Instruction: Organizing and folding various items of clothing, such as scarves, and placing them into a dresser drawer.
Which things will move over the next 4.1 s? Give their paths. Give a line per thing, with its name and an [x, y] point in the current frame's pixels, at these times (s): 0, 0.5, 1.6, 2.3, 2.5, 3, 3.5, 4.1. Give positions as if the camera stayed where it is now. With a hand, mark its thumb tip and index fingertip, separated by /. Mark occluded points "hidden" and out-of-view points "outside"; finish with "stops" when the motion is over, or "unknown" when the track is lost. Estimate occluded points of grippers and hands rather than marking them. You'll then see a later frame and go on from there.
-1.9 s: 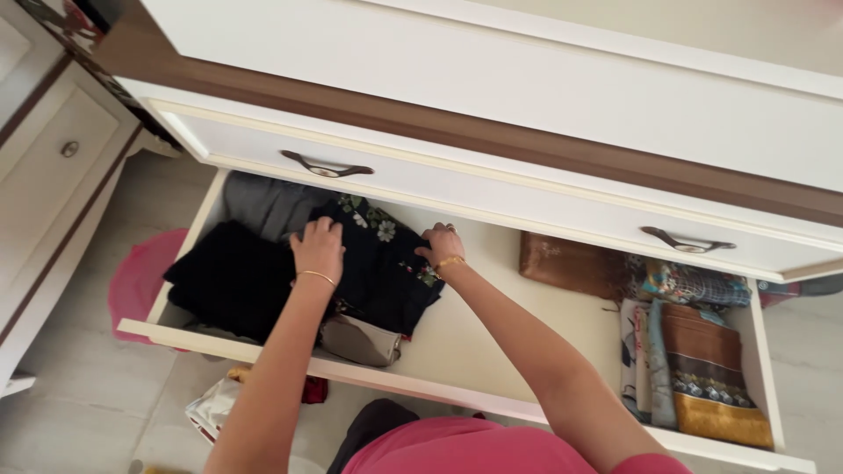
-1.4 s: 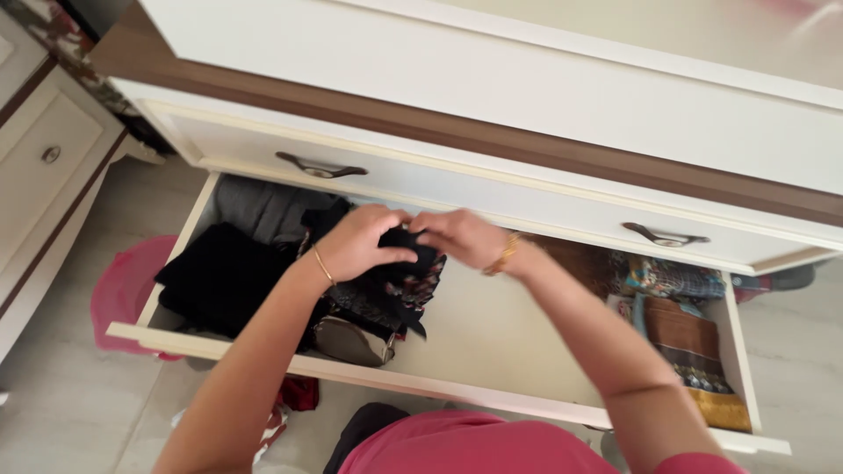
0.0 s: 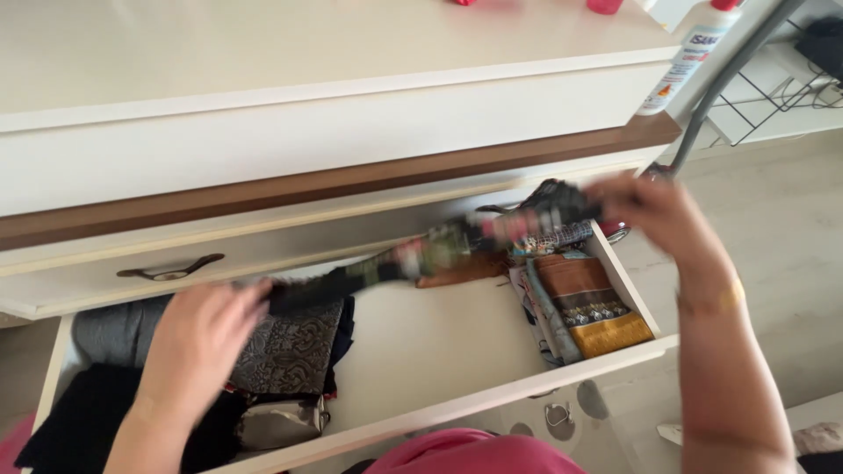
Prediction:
black scarf with pink and white daisies: [435, 250] [370, 327] [382, 328] [378, 303] [375, 304] [380, 318] [388, 305] [458, 256]
left hand: [260, 312]/[257, 290] [274, 412]/[285, 403] [389, 378]/[396, 373] [352, 311]/[342, 308] [352, 302]/[336, 308] [337, 313]/[329, 322] [375, 325]/[368, 323] [426, 245]/[413, 237]
right hand: [604, 208]/[593, 195] [499, 324]/[489, 322] [441, 331]/[415, 325] [415, 293]/[418, 294] [410, 293]/[426, 289] [427, 306]/[434, 310] [415, 302]/[419, 295] [492, 234]/[493, 224]

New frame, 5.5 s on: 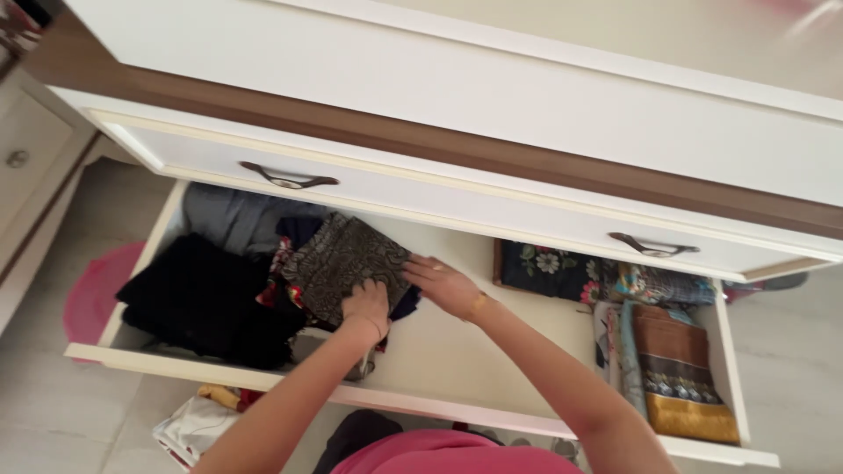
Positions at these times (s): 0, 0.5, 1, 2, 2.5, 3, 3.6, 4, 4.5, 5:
gray-brown paisley scarf: [345, 267] [367, 257] [447, 341] [478, 388] stops
navy blue scarf: [300, 230] [300, 230] [300, 230] [396, 237] [394, 234] [403, 221] [464, 223] [471, 297] [440, 144] [392, 161]
black satin scarf with red flowers: [283, 287] [283, 287] [283, 287] [386, 296] [408, 354] stops
left hand: [389, 324]/[372, 290] [340, 252]/[343, 244] [416, 365]/[422, 361] [371, 233]/[381, 230] [326, 194]/[354, 187] [271, 192]/[325, 175] [285, 189]/[311, 173] [476, 251]/[443, 234] [327, 98]/[273, 108] [365, 45]/[359, 37]
right hand: [424, 297]/[404, 274] [414, 244]/[404, 231] [498, 378]/[494, 370] [445, 284]/[446, 240] [457, 227]/[438, 222] [506, 196]/[485, 184] [595, 127]/[551, 112] [500, 234]/[498, 213] [585, 104]/[584, 116] [458, 48]/[466, 60]

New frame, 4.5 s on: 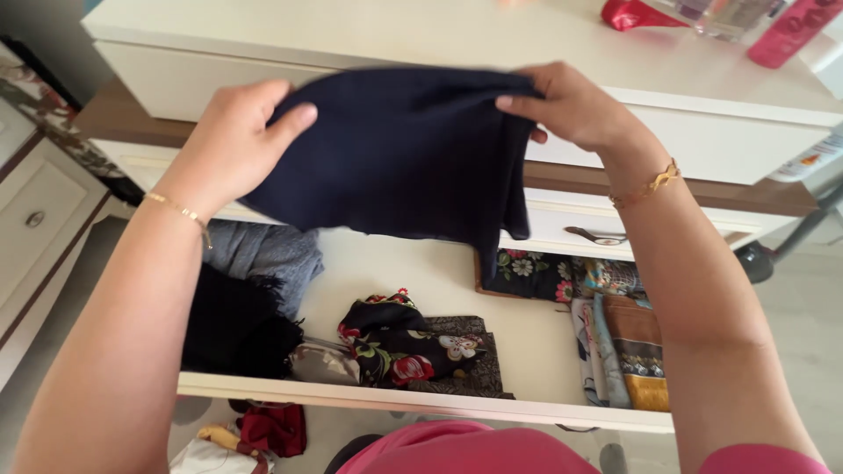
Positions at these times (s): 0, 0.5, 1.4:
navy blue scarf: [402, 155] [340, 177] outside
left hand: [311, 115]/[272, 125] [335, 75]/[331, 72] outside
right hand: [498, 110]/[502, 121] [400, 76]/[408, 85] [249, 275]/[224, 263]

